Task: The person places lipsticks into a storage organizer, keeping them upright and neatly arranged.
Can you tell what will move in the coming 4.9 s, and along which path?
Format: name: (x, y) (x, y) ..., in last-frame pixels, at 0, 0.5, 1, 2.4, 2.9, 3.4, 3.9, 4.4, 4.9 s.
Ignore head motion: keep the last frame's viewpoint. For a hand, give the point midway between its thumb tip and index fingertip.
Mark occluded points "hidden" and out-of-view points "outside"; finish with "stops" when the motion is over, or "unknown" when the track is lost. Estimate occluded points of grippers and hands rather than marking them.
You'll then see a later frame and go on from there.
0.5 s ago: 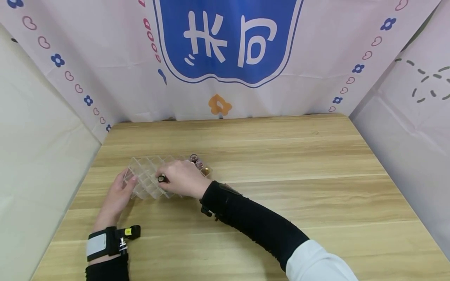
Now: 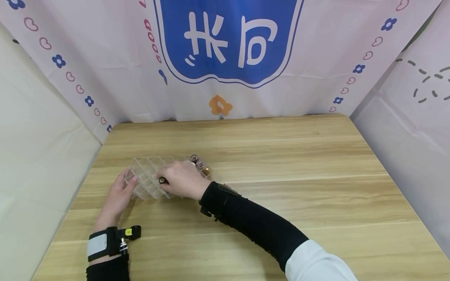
right hand: (154, 182) (154, 184) (155, 183) (184, 166) (195, 169) (196, 174) stops

